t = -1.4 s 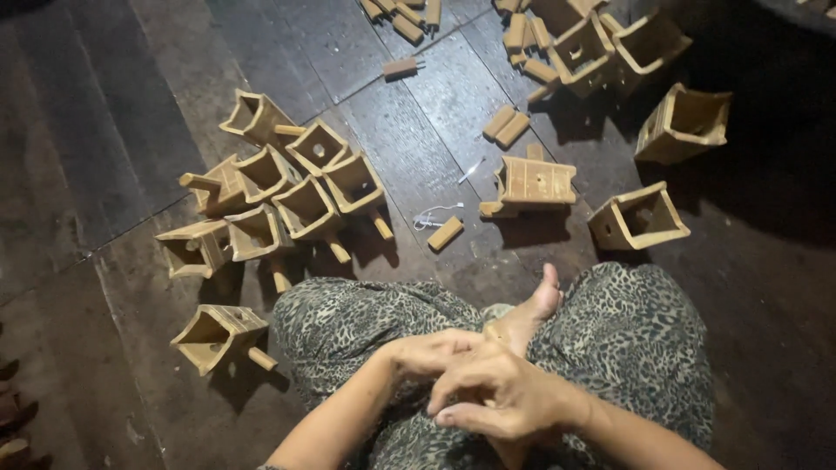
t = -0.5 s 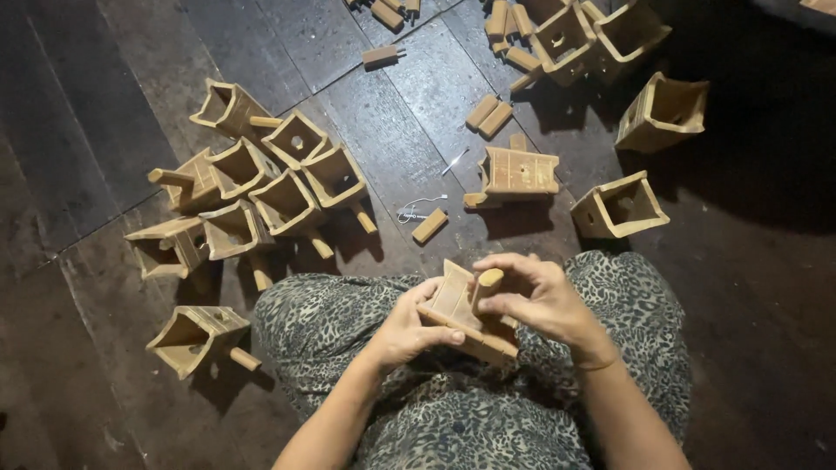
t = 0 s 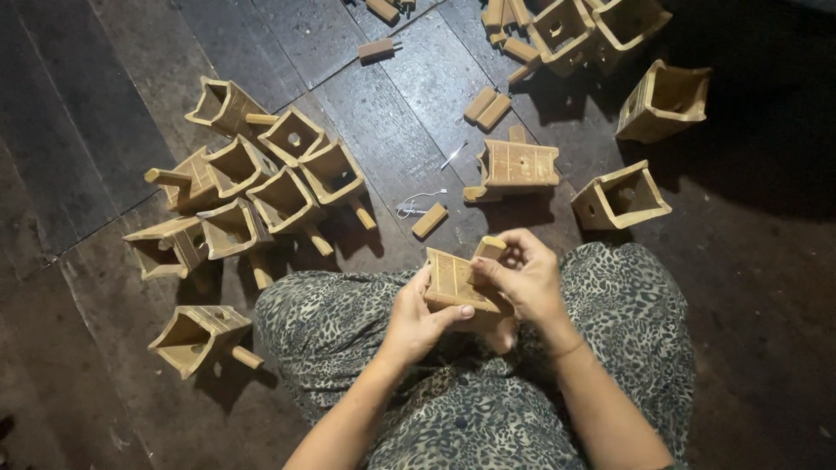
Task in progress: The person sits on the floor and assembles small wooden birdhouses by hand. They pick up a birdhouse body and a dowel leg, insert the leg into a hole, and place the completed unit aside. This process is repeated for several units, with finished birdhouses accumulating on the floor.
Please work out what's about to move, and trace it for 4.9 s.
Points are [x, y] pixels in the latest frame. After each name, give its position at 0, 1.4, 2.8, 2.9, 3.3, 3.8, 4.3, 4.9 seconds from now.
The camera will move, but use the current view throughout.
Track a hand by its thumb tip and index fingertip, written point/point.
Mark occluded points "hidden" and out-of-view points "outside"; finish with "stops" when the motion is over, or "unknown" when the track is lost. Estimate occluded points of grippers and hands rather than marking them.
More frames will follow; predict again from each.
wooden birdhouse body: [464, 290] [486, 343] [466, 283] [462, 272] [445, 288] [449, 302] [444, 298] [450, 288]
wooden dowel leg: [487, 257] [497, 301] [480, 336] [473, 344] [446, 344] hidden hidden hidden
left hand: [484, 315]/[464, 271] [474, 352]/[484, 305] [452, 324]/[454, 255] [424, 297]/[420, 249] [471, 357]/[485, 351] [486, 379]/[498, 359] [477, 349]/[473, 331] [482, 342]/[475, 309]
right hand: [473, 261]/[490, 242] [497, 281]/[464, 263] [475, 285]/[466, 237] [476, 298]/[470, 231] [471, 338]/[454, 247] [480, 313]/[445, 259] [461, 324]/[436, 263] [459, 309]/[448, 249]

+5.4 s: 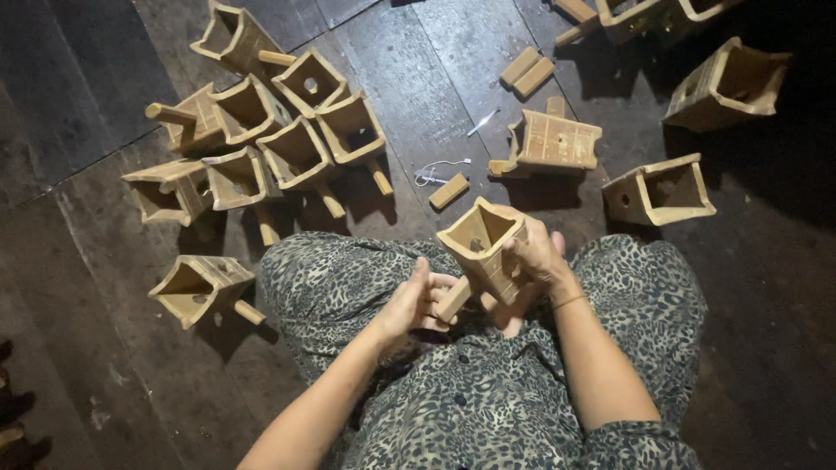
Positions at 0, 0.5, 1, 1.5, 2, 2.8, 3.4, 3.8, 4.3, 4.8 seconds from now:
wooden birdhouse body: [486, 248] [475, 246] [219, 117] [204, 114] stops
wooden dowel leg: [453, 299] [446, 280] [237, 164] stops
wooden birdhouse body: [556, 145] [556, 145] [556, 145] [556, 145] [556, 145] [467, 173] [440, 223] stops
wooden dowel leg: [449, 192] [449, 192] [449, 192] [449, 192] [474, 212] [523, 251] [475, 245] [470, 244] [465, 252] [466, 255]
small metal tool with white string: [435, 175] [435, 175] [435, 175] [435, 175] [450, 207] [460, 234] hidden hidden hidden hidden
left hand: [431, 267]/[460, 286] [453, 283]/[456, 296] [243, 153]/[248, 158] [234, 156]/[211, 160] [429, 146]/[418, 120] [447, 175]/[444, 182] [434, 237]/[428, 238] [445, 242]/[436, 238] [449, 239]/[441, 246] [447, 241]/[438, 249]
right hand: [502, 239]/[491, 213] [515, 232]/[499, 198] [513, 211]/[512, 198] [451, 213]/[454, 190] [465, 231]/[468, 231] [526, 262]/[514, 239] [472, 255]/[472, 233] [471, 258]/[470, 240] [466, 246]/[466, 241] [468, 249]/[461, 253]

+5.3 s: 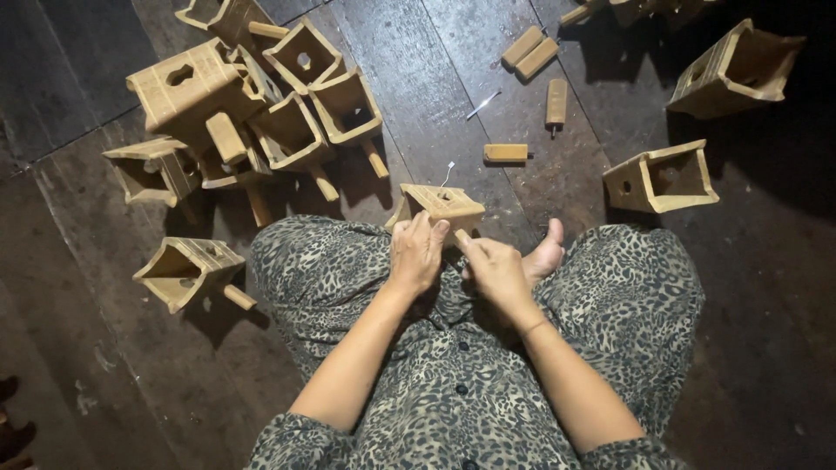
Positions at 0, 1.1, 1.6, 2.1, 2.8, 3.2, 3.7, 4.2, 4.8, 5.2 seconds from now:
wooden dowel leg: [464, 240] [478, 255] [472, 251] [470, 246] [476, 254] [472, 247] [467, 246] [471, 250] stops
left hand: [445, 227]/[435, 234] [461, 234]/[446, 239] [466, 235]/[449, 240] [456, 234]/[444, 235] [459, 238]/[447, 239] [462, 237]/[448, 236] [454, 232]/[443, 236] [466, 237]/[450, 241] [449, 237]/[445, 240] [456, 238]/[446, 243]
right hand: [458, 242]/[459, 247] [473, 233]/[470, 252] [467, 244]/[468, 246] [466, 256]/[475, 244] [473, 242]/[471, 237] [466, 255]/[475, 245] [461, 262]/[476, 237] [476, 247]/[478, 256] [463, 264]/[476, 242] [474, 242]/[469, 255]

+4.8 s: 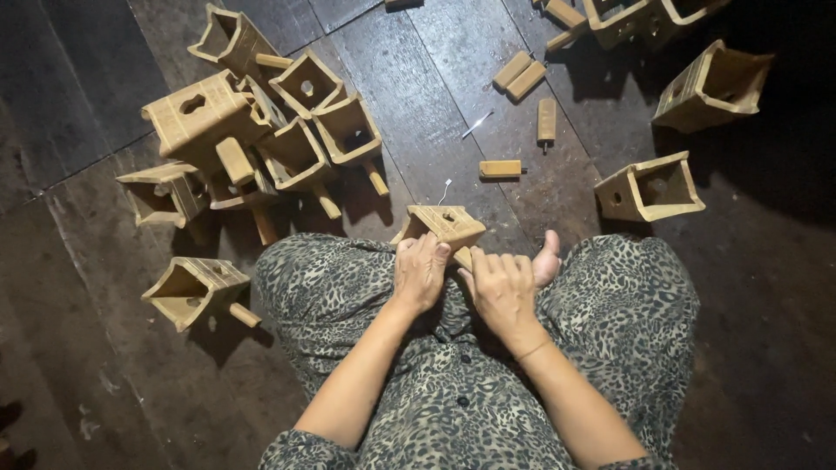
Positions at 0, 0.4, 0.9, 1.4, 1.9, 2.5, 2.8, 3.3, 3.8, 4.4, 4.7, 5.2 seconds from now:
wooden birdhouse body: [440, 228] [439, 227] [440, 228] [440, 227] [442, 232] [444, 228] [447, 224] [453, 222] [482, 274] [439, 271] [432, 280] [413, 277]
wooden dowel leg: [465, 258] [469, 264] [469, 265] [477, 265] [479, 271] [472, 257] [487, 267] [487, 252] [465, 310] [421, 360] hidden hidden
left hand: [447, 247]/[443, 251] [453, 248]/[444, 254] [454, 251]/[446, 256] [457, 247]/[447, 255] [458, 257]/[447, 262] [463, 245]/[451, 251] [476, 243]/[460, 251] [453, 249]/[455, 224] [454, 271]/[477, 257] [422, 325]/[480, 342] [465, 355]/[453, 344] [442, 342]/[442, 326]
right hand: [461, 274]/[473, 252] [471, 252]/[466, 265] [456, 268]/[470, 272] [473, 248]/[459, 269] [472, 252]/[469, 266] [473, 251]/[473, 262] [483, 246]/[476, 264] [503, 230]/[484, 254] [490, 254]/[479, 212] [477, 310]/[438, 200] [444, 294]/[420, 221] [412, 288]/[399, 222]

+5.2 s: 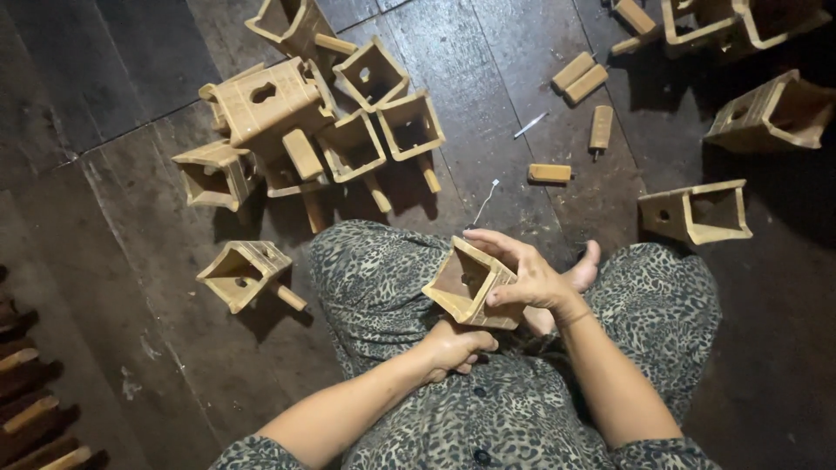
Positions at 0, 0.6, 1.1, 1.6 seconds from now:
wooden birdhouse body: [474, 285] [480, 233] [493, 88] [461, 76]
left hand: [493, 345]/[491, 329] [489, 288]/[481, 251] [472, 242]/[489, 224] [473, 232]/[491, 220]
right hand: [488, 304]/[469, 234] [492, 224]/[493, 208] [509, 94]/[497, 97] [657, 71]/[670, 54]

